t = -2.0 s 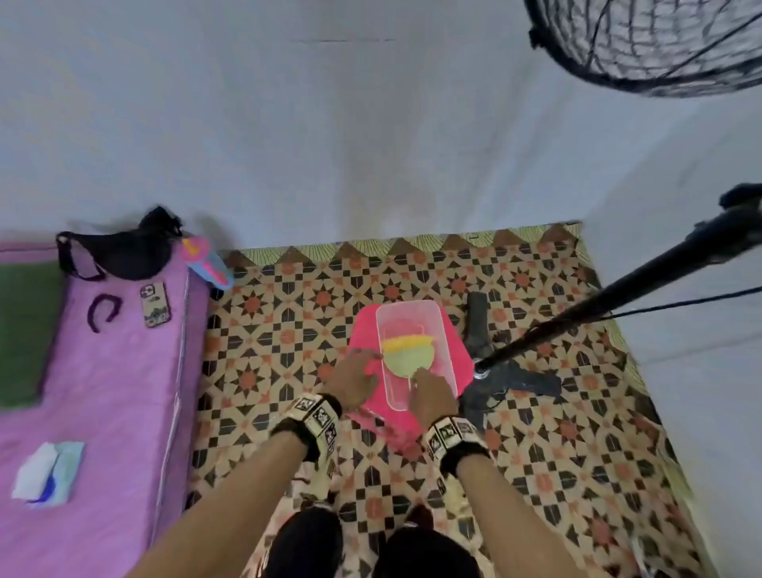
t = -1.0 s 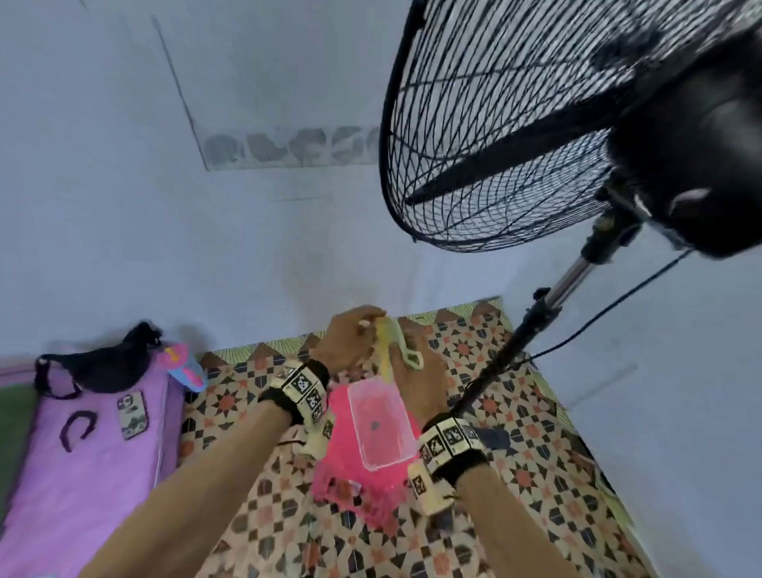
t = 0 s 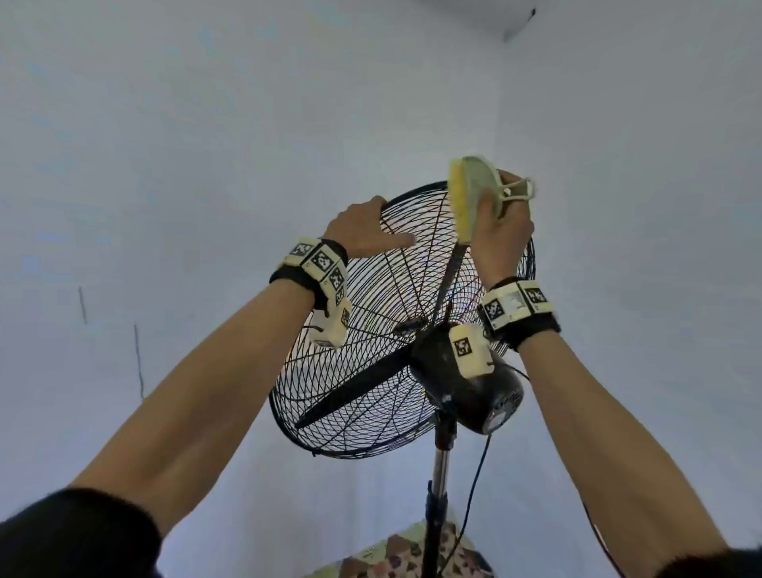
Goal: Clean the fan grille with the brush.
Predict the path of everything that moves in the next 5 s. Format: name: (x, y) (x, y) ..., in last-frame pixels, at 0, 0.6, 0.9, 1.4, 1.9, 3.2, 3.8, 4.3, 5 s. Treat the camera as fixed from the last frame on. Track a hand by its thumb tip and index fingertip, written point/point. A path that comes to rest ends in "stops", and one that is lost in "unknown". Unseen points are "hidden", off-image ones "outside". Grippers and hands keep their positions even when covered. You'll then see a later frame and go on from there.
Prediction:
pale green brush with yellow bristles: (474, 193) (431, 188) (389, 209) (390, 221) (427, 213) (416, 253) (472, 242) (480, 236) (423, 278)
left hand: (418, 239)/(388, 212) (414, 257)/(373, 216) (409, 255)/(371, 218) (404, 278)/(353, 223) stops
right hand: (493, 190)/(494, 181) (446, 192)/(448, 170) (410, 215)/(404, 190) (415, 234)/(408, 212) (448, 228)/(438, 220) (438, 279)/(445, 244) (482, 266)/(492, 247) (485, 262)/(497, 243) (445, 306)/(451, 280)

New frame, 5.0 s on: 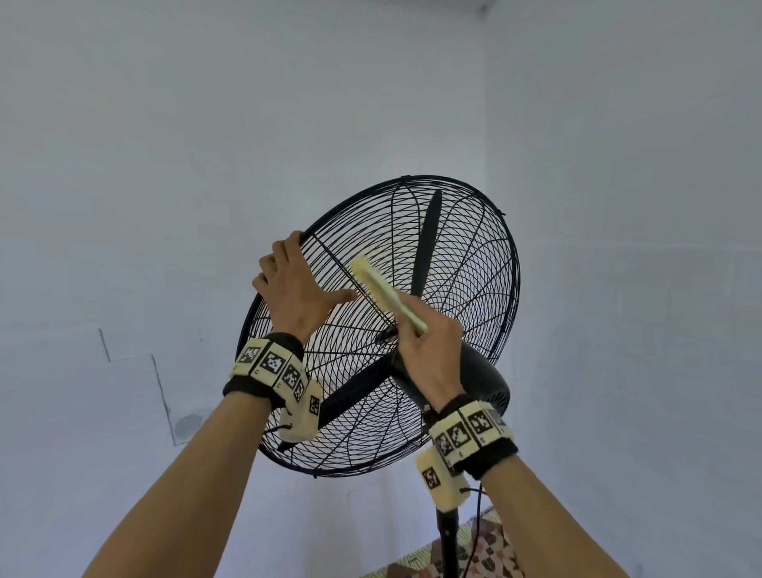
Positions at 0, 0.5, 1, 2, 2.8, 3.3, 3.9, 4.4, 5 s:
pale green brush with yellow bristles: (376, 286) (417, 270) (427, 277) (395, 307) (412, 304) (401, 314) (427, 320) (428, 325) (396, 350)
right hand: (398, 313)/(401, 286) (428, 302)/(436, 279) (432, 307)/(441, 289) (403, 338)/(406, 318) (419, 338)/(422, 318) (408, 349)/(411, 326) (431, 345)/(441, 326) (447, 333)/(460, 317) (418, 345)/(426, 334)

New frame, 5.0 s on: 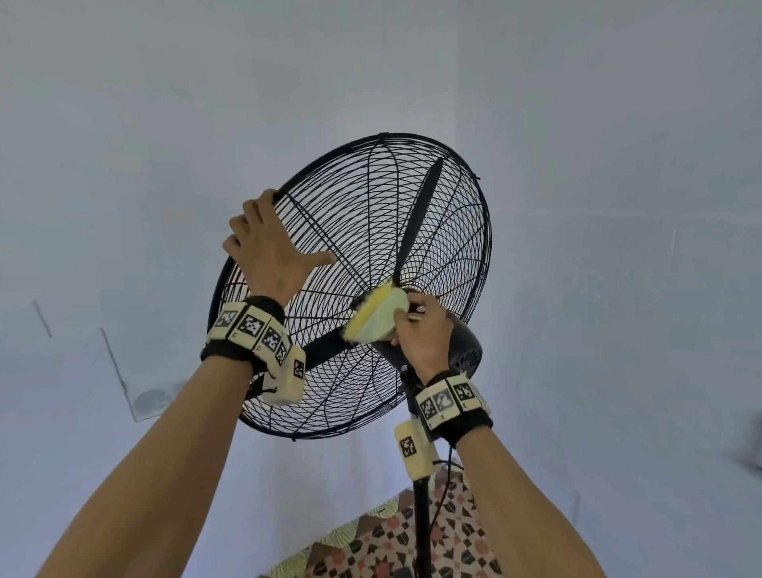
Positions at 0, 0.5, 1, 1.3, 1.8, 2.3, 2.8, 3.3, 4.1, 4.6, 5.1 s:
pale green brush with yellow bristles: (376, 313) (382, 297) (306, 182) (321, 202) (284, 179) (308, 220) (324, 236) (343, 266) (359, 289) (370, 313) (353, 300)
left hand: (338, 253)/(270, 198) (339, 253)/(272, 198) (336, 257)/(272, 199) (336, 258)/(274, 201) (338, 258)/(275, 205) (330, 261)/(273, 203) (327, 261)/(271, 203) (325, 262)/(269, 204) (322, 267)/(266, 207) stops
right hand: (398, 308)/(406, 298) (407, 289)/(416, 282) (314, 140)/(316, 135) (305, 135)/(321, 158) (275, 128)/(287, 136) (327, 237)/(322, 200) (350, 278)/(343, 241) (363, 291)/(357, 259) (369, 308)/(372, 276) (379, 314)/(389, 291) (375, 289)/(385, 274)

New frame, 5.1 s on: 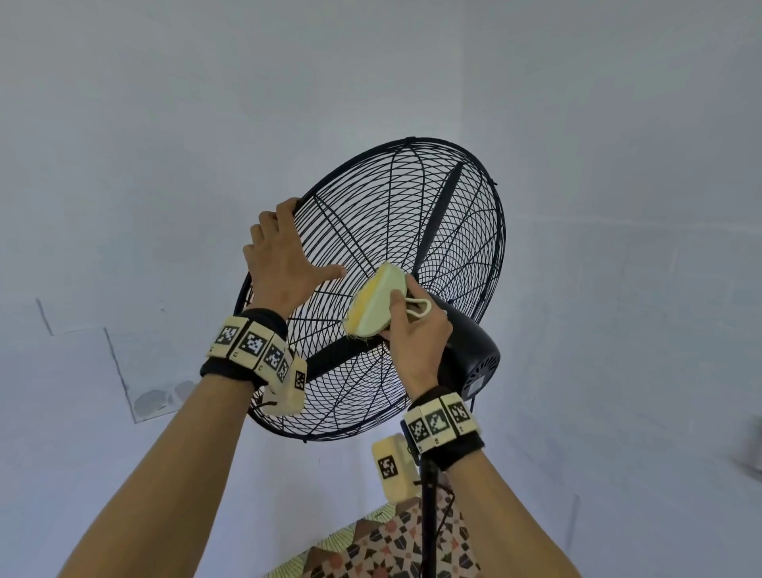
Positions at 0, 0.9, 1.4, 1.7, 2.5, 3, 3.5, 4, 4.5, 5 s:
pale green brush with yellow bristles: (376, 301) (371, 304) (391, 307) (381, 310) (231, 265) (258, 221) (275, 207) (294, 206) (311, 209) (333, 227)
left hand: (346, 269)/(293, 208) (347, 270)/(294, 208) (335, 285)/(282, 223) (310, 320)/(251, 276) (300, 330)/(256, 296) (305, 334)/(255, 291) stops
right hand: (400, 291)/(408, 277) (401, 302)/(409, 287) (416, 310)/(426, 297) (399, 299)/(410, 285) (230, 274)/(238, 264) (275, 249)/(269, 218) (292, 236)/(279, 190) (316, 254)/(295, 215) (329, 251)/(318, 216) (352, 274)/(342, 238)

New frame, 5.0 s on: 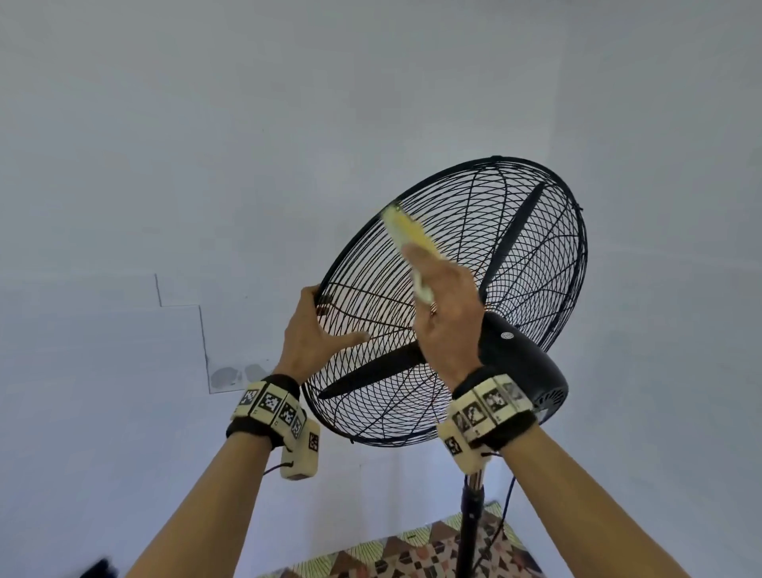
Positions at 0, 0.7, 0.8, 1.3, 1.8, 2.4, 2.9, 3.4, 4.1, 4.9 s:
pale green brush with yellow bristles: (408, 237) (402, 268) (432, 242) (435, 262) (430, 263) (395, 330) (393, 335) (408, 334) (436, 311) (458, 304)
left hand: (369, 335)/(327, 291) (333, 297)/(334, 285) (355, 255)/(350, 257) (372, 246)/(361, 246) (369, 249)/(360, 247) (366, 252)/(357, 251) (366, 252)/(357, 250) (364, 254)/(355, 251) (388, 290)/(349, 252) (390, 290)/(350, 252)
right hand: (420, 283)/(416, 247) (425, 310)/(427, 285) (449, 286)/(458, 258) (442, 312)/(447, 276) (439, 308)/(441, 280) (415, 364)/(405, 342) (414, 370)/(404, 353) (427, 369)/(420, 352) (445, 352)/(442, 330) (463, 349)/(464, 321)

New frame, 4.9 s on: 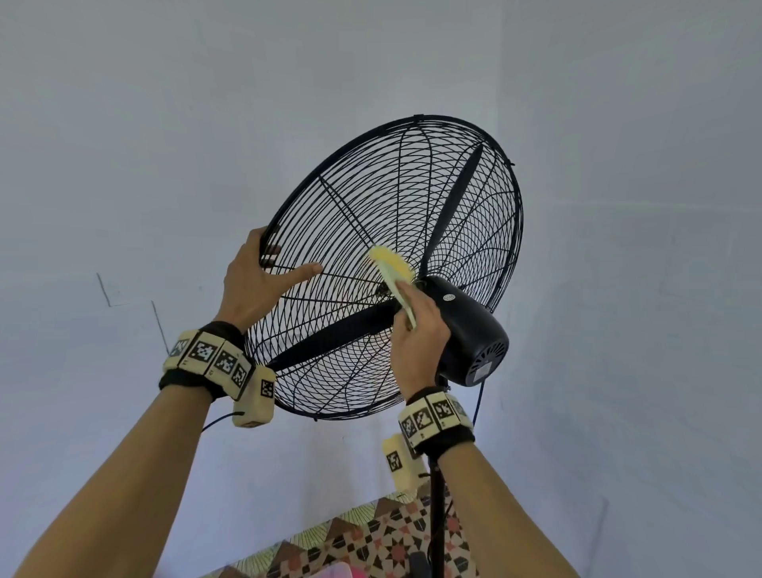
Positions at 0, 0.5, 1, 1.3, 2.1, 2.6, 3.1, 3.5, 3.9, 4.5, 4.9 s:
pale green brush with yellow bristles: (392, 271) (379, 292) (381, 297) (401, 279) (414, 294) (401, 301) (394, 308) (382, 316) (382, 314) (365, 321) (356, 321)
right hand: (401, 314)/(399, 287) (388, 332)/(384, 304) (388, 335)/(387, 307) (408, 319)/(411, 294) (416, 316)/(439, 289) (414, 314)/(430, 287) (402, 316)/(414, 295) (397, 316)/(411, 298) (406, 321)/(406, 314) (397, 327)/(399, 318) (388, 326)/(389, 317)

